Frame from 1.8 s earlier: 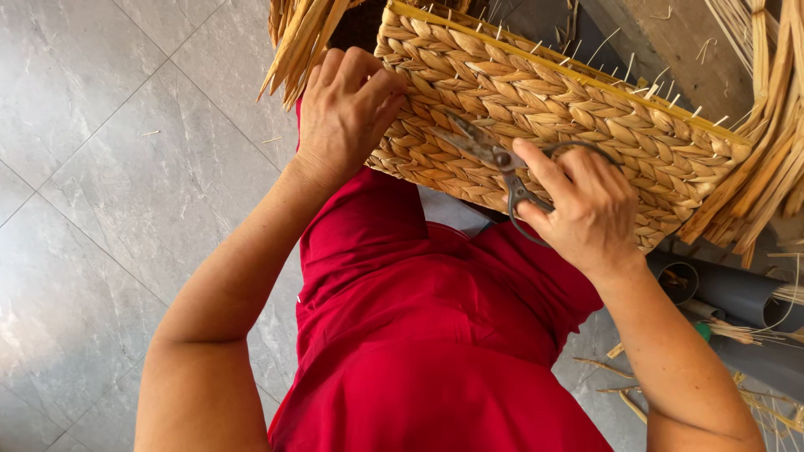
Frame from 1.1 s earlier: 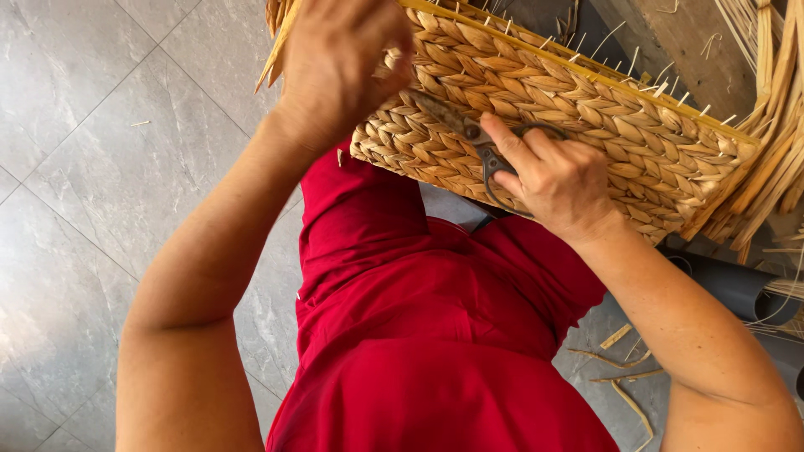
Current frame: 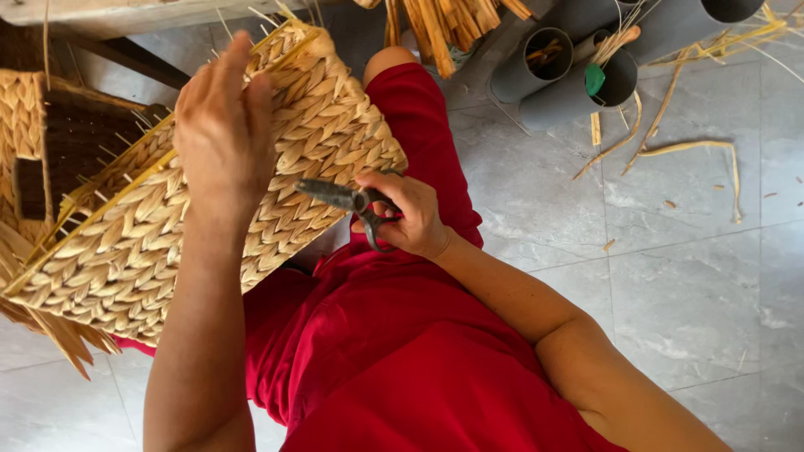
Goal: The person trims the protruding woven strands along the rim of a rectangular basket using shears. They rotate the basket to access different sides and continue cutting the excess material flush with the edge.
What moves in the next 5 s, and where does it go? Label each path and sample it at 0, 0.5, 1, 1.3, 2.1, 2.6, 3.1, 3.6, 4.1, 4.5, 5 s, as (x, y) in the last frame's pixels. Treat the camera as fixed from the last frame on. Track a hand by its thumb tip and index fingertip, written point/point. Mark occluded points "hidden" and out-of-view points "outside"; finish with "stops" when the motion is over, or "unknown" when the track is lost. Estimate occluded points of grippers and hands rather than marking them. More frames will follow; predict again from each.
rectangular woven basket with yellow rim: (220, 195) (239, 184) (203, 196) (224, 240) (190, 327) (137, 402) (147, 382) (95, 445) (160, 355) (155, 364) (143, 349)
dark metal shears: (358, 201) (404, 200) (518, 90) (421, 145) (421, 127) (212, 265) (140, 286) (130, 374) (188, 403) (185, 405) (420, 205)
left hand: (260, 70)/(242, 43) (299, 77)/(276, 100) outside outside (48, 399)/(2, 357) (32, 394)/outside (21, 344)/outside outside (80, 363)/(77, 342) (68, 397)/(62, 369) (55, 376)/(54, 363)
right hand: (351, 227)/(361, 178) (387, 230)/(395, 178) (507, 110)/(494, 75) (427, 202)/(398, 143) (396, 197)/(407, 106) (293, 319)/(211, 249) (216, 337)/(144, 264) (226, 401)/(75, 381) (253, 376)/(131, 419) (265, 380)/(130, 418) (422, 269)/(394, 161)

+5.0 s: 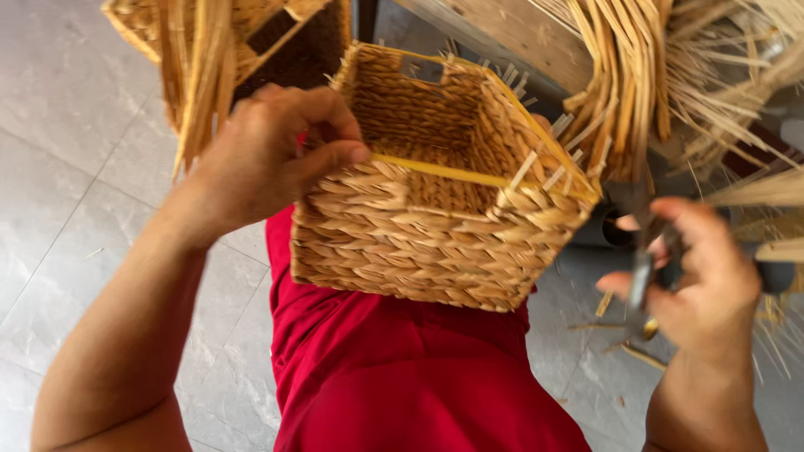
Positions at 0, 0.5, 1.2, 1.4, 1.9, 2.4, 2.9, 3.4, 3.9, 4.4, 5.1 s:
rectangular woven basket with yellow rim: (440, 182) (462, 182) (443, 183) (449, 186) (448, 187) (449, 188) (450, 188) (461, 186) (444, 180) (443, 182) (435, 181)
dark metal shears: (648, 232) (616, 246) (588, 231) (578, 222) (544, 206) (543, 202) (539, 200) (678, 196) (604, 181) (601, 185) (572, 265)
left hand: (370, 153)/(354, 145) (477, 159)/(470, 128) (513, 164)/(509, 149) (516, 187)/(517, 172) (527, 194)/(530, 176) (536, 179)/(526, 163) (540, 185)/(544, 170) (420, 51)/(420, 14) (589, 158)/(571, 146) (587, 127)/(573, 122) (533, 185)/(520, 180)
right hand: (598, 276)/(656, 197) (610, 296)/(629, 229) (585, 289)/(611, 217) (578, 274)/(603, 209) (553, 259)/(556, 184) (559, 256)/(555, 180) (548, 254)/(550, 176) (652, 268)/(674, 179) (613, 253)/(605, 175) (610, 248)/(596, 175) (546, 295)/(590, 238)

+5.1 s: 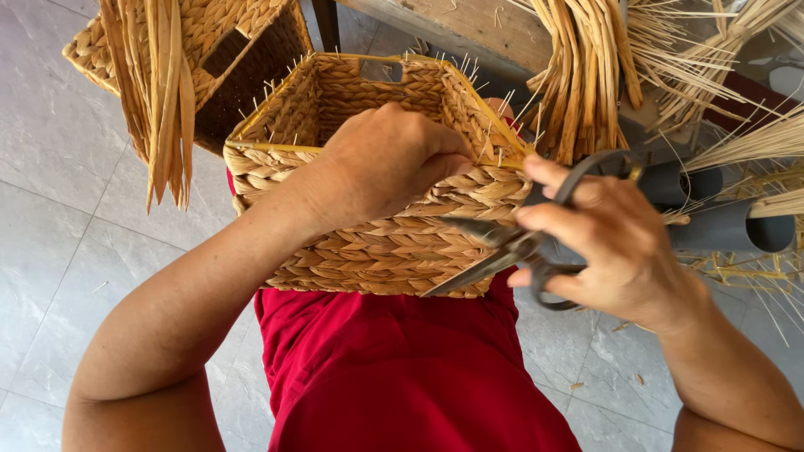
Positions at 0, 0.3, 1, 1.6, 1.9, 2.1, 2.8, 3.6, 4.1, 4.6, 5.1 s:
rectangular woven basket with yellow rim: (377, 176) (378, 178) (383, 178) (380, 177) (380, 178) (383, 184) (376, 185) (389, 183) (392, 153) (366, 188) (342, 201)
dark metal shears: (521, 242) (485, 256) (478, 255) (464, 255) (456, 240) (594, 237) (533, 213) (529, 206) (537, 156) (543, 206) (563, 147)
left hand: (471, 167)/(462, 164) (474, 172)/(453, 177) (473, 185)/(472, 175) (482, 167)/(485, 165) (476, 171)/(479, 166) (494, 165)/(491, 157) (323, 243)/(325, 202) unknown
right hand: (504, 276)/(530, 213) (491, 277)/(482, 232) (495, 282)/(480, 235) (488, 281)/(468, 227) (466, 272)/(468, 218) (527, 282)/(579, 205) (488, 247)/(533, 200) (494, 227)/(532, 180) (504, 181)/(536, 140) (529, 239)/(524, 198) (545, 155)/(559, 132)

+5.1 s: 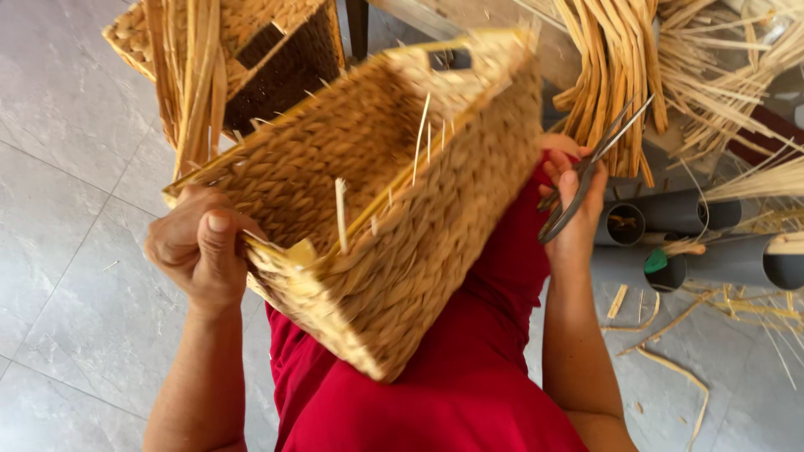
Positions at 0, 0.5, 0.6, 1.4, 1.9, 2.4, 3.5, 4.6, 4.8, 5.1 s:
rectangular woven basket with yellow rim: (371, 201) (428, 131) (418, 128) (403, 142) (412, 132) (395, 136) stops
dark metal shears: (588, 166) (610, 183) (586, 188) (553, 205) (619, 175) (634, 155) (591, 136) (570, 122) (573, 124) (562, 122)
left hand: (224, 209)/(258, 232) outside/(284, 26) outside/(297, 17) (241, 66)/(258, 62) (295, 40)/(284, 19) (564, 104)/(550, 100) (552, 77)/(541, 69) (528, 92)/(513, 85) (517, 44)/(504, 44) (496, 79)/(481, 74)
right hand: (569, 172)/(585, 151) (578, 183)/(603, 169) (551, 190)/(579, 174) (524, 211)/(550, 189) (597, 218)/(609, 164) (628, 199)/(629, 154) (594, 175)/(596, 135) (567, 166)/(571, 121) (566, 166)/(576, 128) (556, 174)/(573, 118)

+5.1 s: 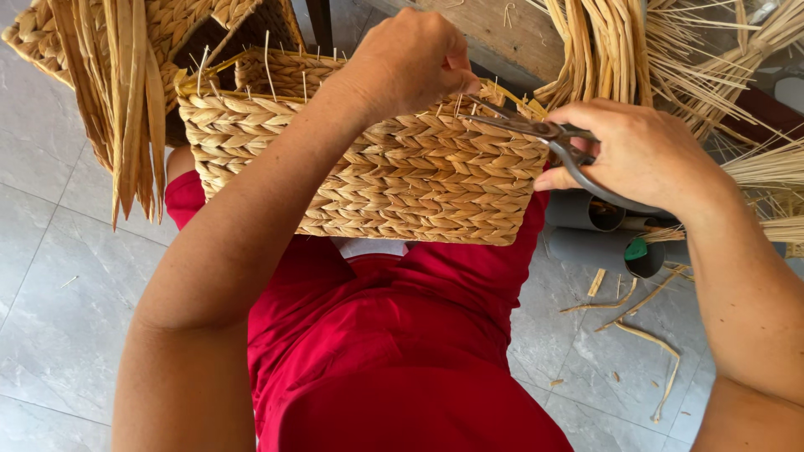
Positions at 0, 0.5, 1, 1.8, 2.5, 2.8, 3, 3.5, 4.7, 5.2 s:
rectangular woven basket with yellow rim: (364, 151) (364, 146) (367, 148) (350, 149) (347, 152) (350, 152) (350, 150) (351, 150) (349, 149) (357, 147)
dark metal shears: (545, 131) (520, 117) (547, 121) (469, 108) (470, 103) (399, 96) (380, 95) (386, 93) (346, 81) (352, 79)
left hand: (472, 83)/(455, 77) (476, 86)/(465, 81) (431, 91)/(420, 83) (400, 148)/(400, 111) (367, 152)/(346, 109) (343, 149)/(309, 96) (340, 150)/(309, 97) (341, 151)/(312, 99) (306, 143)/(268, 89) (277, 134)/(228, 87)
right hand: (540, 189)/(557, 125) (520, 168)/(531, 114) (534, 179)/(550, 122) (469, 168)/(484, 104) (463, 173)/(478, 96) (405, 167)/(418, 89) (380, 159)/(391, 82) (390, 145)/(404, 87) (359, 141)/(369, 83) (361, 148)/(370, 77)

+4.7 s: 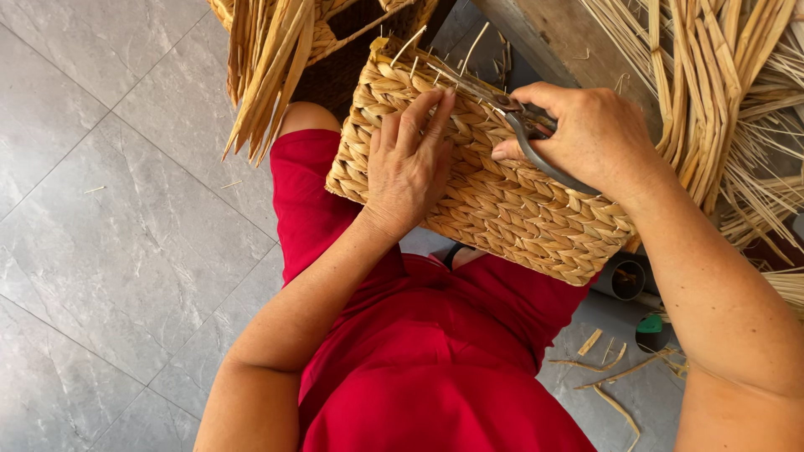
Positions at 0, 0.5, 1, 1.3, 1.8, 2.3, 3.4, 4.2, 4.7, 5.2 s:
rectangular woven basket with yellow rim: (484, 163) (491, 164) (482, 164) (482, 164) (481, 164) (494, 156) (502, 165) (504, 169) (492, 164) (494, 166)
dark metal shears: (505, 103) (519, 104) (460, 85) (467, 88) (506, 125) (419, 172) (445, 187) (559, 230) (538, 212) (585, 244)
left hand: (441, 145)/(448, 89) (420, 127)/(411, 75) (400, 117)/(389, 64) (400, 119)/(389, 67) (365, 68)/(364, 35) (410, 81)/(399, 67) (396, 83)/(394, 69) (462, 72)/(459, 34) (548, 153)/(524, 139) (565, 158)/(549, 148)
right hand: (498, 160)/(520, 110) (504, 168)/(530, 107) (448, 144)/(474, 93) (456, 138)/(477, 106) (463, 146)/(501, 96) (416, 201)/(428, 148) (451, 210)/(460, 167) (532, 228)/(578, 206) (518, 234)/(558, 196) (557, 244)/(605, 221)

